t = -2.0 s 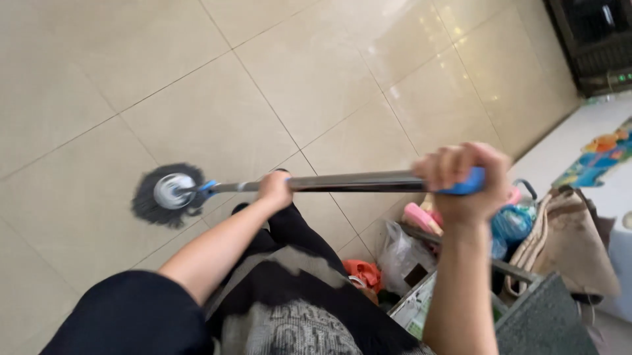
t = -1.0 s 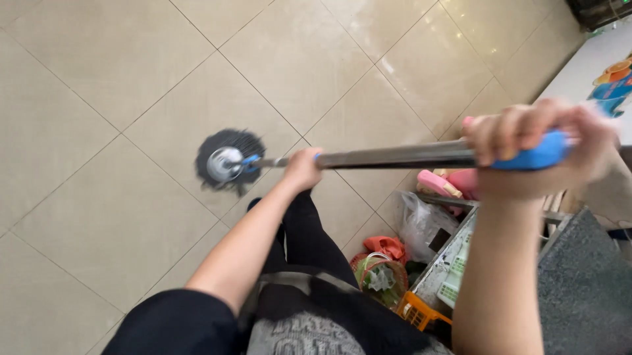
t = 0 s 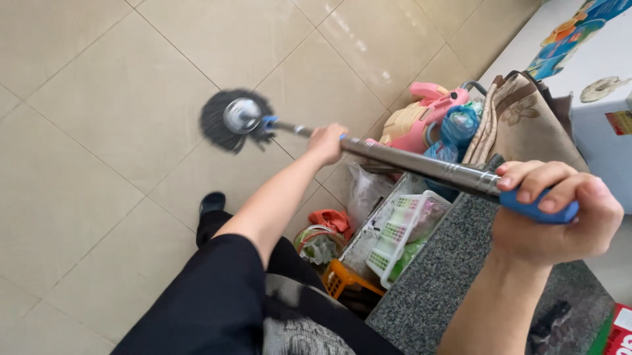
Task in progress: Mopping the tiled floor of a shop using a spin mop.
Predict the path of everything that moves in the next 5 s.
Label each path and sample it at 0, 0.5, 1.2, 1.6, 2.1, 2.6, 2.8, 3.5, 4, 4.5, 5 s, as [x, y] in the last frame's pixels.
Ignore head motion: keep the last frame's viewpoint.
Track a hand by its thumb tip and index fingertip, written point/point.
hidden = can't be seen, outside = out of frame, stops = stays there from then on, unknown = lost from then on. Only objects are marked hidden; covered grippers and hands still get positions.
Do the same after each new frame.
spin mop with steel pole, blue grip and gray head: [351, 144] [323, 168] [255, 250] [296, 193] [170, 306] [201, 328] [287, 310] [307, 266] outside outside outside
left hand: [339, 142]/[345, 142] [322, 163]/[323, 159] [263, 231]/[261, 230] [303, 168]/[306, 167] [198, 264]/[197, 262] [216, 291]/[216, 287] [290, 272]/[291, 270] [305, 228]/[309, 231] [227, 338]/[231, 336] outside outside
right hand: [591, 189]/[541, 212] [589, 212]/[542, 213] [455, 294]/[424, 322] [470, 309]/[433, 325] outside outside outside outside outside unknown

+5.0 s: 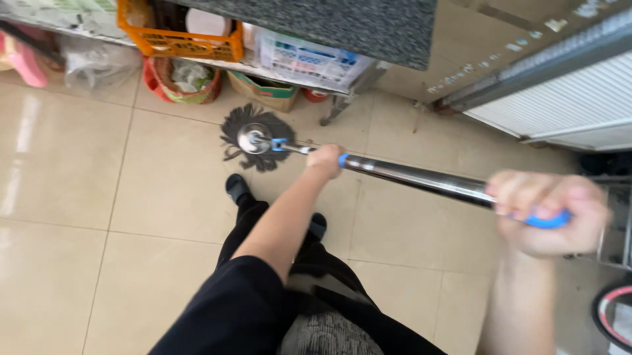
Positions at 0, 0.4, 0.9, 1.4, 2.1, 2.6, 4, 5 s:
spin mop with steel pole, blue grip and gray head: [352, 163] [196, 129] [232, 127] [288, 146] [61, 161] [260, 223] [355, 147] [393, 183]
left hand: [338, 164]/[341, 159] [203, 146]/[201, 128] [242, 137]/[241, 128] [291, 150]/[293, 142] [109, 159]/[104, 154] [264, 212]/[269, 204] [345, 156]/[350, 147] [366, 174]/[361, 173]
right hand: [583, 194]/[544, 219] [289, 120]/[290, 149] [317, 92]/[322, 121] [477, 118]/[450, 141] [66, 122]/[88, 150] [385, 203]/[385, 235] [540, 99]/[522, 131] [572, 63]/[562, 97]

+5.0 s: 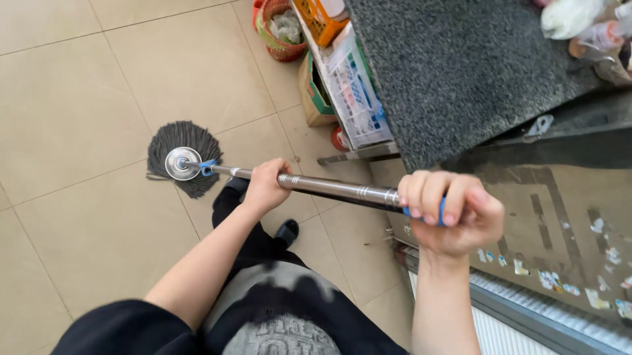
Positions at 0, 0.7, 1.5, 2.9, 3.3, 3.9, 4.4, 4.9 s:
spin mop with steel pole, blue grip and gray head: [289, 181] [359, 184] [42, 176] hidden hidden hidden hidden hidden
left hand: [289, 179]/[287, 173] [349, 180]/[352, 173] [113, 164]/[105, 163] outside outside outside outside unknown
right hand: [478, 195]/[451, 226] [486, 295]/[475, 308] [38, 123]/[94, 153] unknown

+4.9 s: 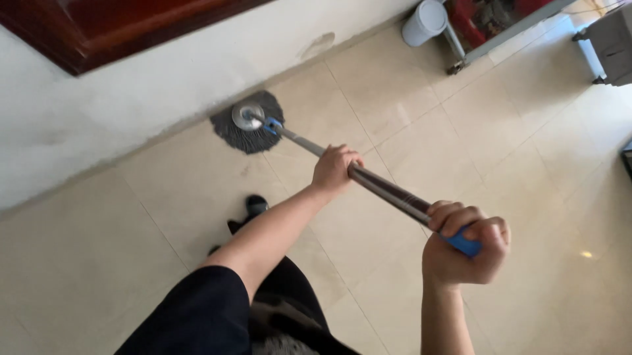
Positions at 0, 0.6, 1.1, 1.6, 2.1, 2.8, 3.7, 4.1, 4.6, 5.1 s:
spin mop with steel pole, blue grip and gray head: [358, 174] [330, 111] [59, 179] [134, 137] [253, 97] outside [212, 217] [216, 237] outside outside
left hand: [357, 171]/[359, 169] [326, 121]/[325, 121] [109, 190]/[103, 191] [170, 146]/[167, 146] [277, 114]/[272, 109] outside [254, 199]/[252, 202] [257, 206]/[262, 202] [8, 352]/[7, 351] outside
right hand: [484, 236]/[472, 245] [535, 94]/[495, 120] [111, 111]/[121, 155] [232, 19]/[227, 75] [430, 11]/[401, 48] outside [325, 267]/[312, 239] outside outside outside

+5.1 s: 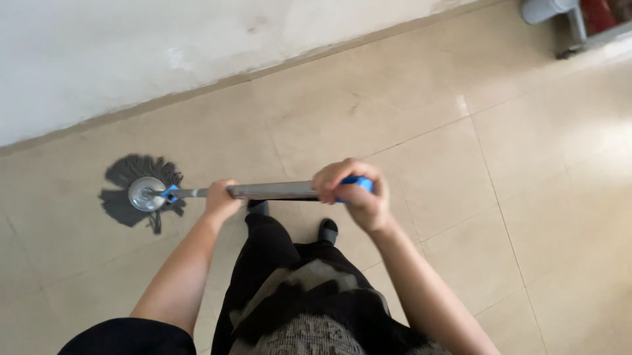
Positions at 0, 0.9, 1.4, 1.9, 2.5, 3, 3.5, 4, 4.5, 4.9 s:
spin mop with steel pole, blue grip and gray head: [239, 191] [517, 211] [321, 281] [274, 295] [534, 291] [475, 343] outside outside outside outside
left hand: [242, 192]/[241, 191] [470, 190]/[472, 193] [312, 253]/[312, 252] [268, 270]/[266, 271] [500, 257]/[505, 260] [449, 307]/[448, 310] [253, 345]/[255, 336] [411, 348]/[412, 345] [505, 304]/[513, 305] outside
right hand: [336, 195]/[330, 192] outside outside/[489, 332] [396, 353]/[386, 343] outside outside outside outside outside outside

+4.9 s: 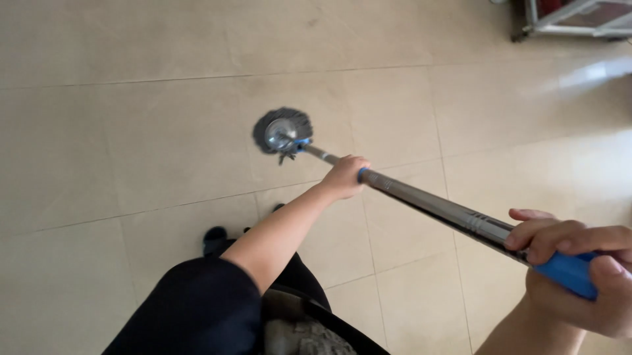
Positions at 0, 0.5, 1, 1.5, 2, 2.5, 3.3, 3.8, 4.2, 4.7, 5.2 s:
spin mop with steel pole, blue grip and gray head: [372, 178] [151, 217] [233, 224] [448, 247] [421, 267] [221, 311] [466, 338] [473, 342] outside outside outside
left hand: [362, 178]/[364, 180] [172, 213]/[167, 198] [228, 210]/[226, 210] [421, 228]/[423, 228] [397, 241]/[400, 240] [221, 276]/[222, 271] [432, 305]/[437, 309] [436, 300]/[443, 303] [329, 334]/[335, 335] [249, 341]/[249, 338] outside
right hand: [590, 252]/[558, 239] [243, 221]/[227, 227] [330, 251]/[320, 257] outside outside outside outside outside outside outside outside

